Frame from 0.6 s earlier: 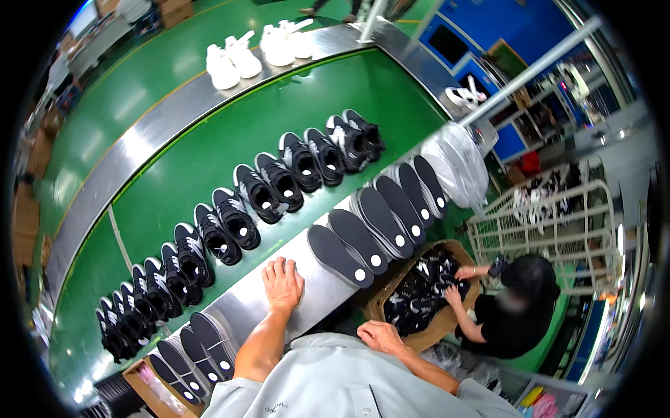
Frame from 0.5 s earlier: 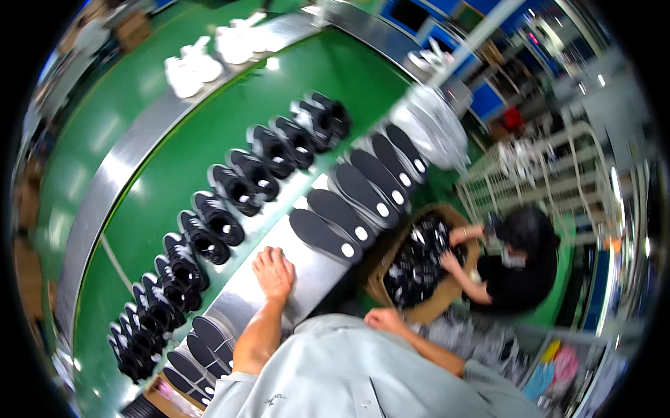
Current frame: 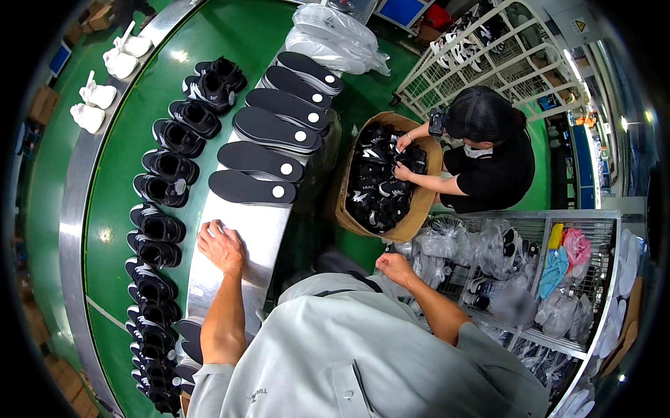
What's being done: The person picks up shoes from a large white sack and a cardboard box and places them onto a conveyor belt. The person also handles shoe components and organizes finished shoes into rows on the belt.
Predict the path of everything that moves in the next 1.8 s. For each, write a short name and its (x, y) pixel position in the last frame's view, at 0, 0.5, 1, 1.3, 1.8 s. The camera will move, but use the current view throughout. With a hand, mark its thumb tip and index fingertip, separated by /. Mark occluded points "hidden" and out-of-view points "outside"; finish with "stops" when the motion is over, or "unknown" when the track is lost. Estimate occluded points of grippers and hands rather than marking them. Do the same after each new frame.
pair of black sneakers with white markings: (408, 160) (408, 160) (396, 174) (391, 181) (356, 103)
left hand: (226, 231)/(216, 222) (220, 229)/(211, 220) (220, 230)/(213, 220) (228, 220)/(224, 211) (227, 214)/(221, 209)
right hand: (378, 265)/(378, 264) (432, 193)/(433, 189) (409, 181)/(409, 177) (406, 183)/(407, 182) (398, 115)/(407, 111)

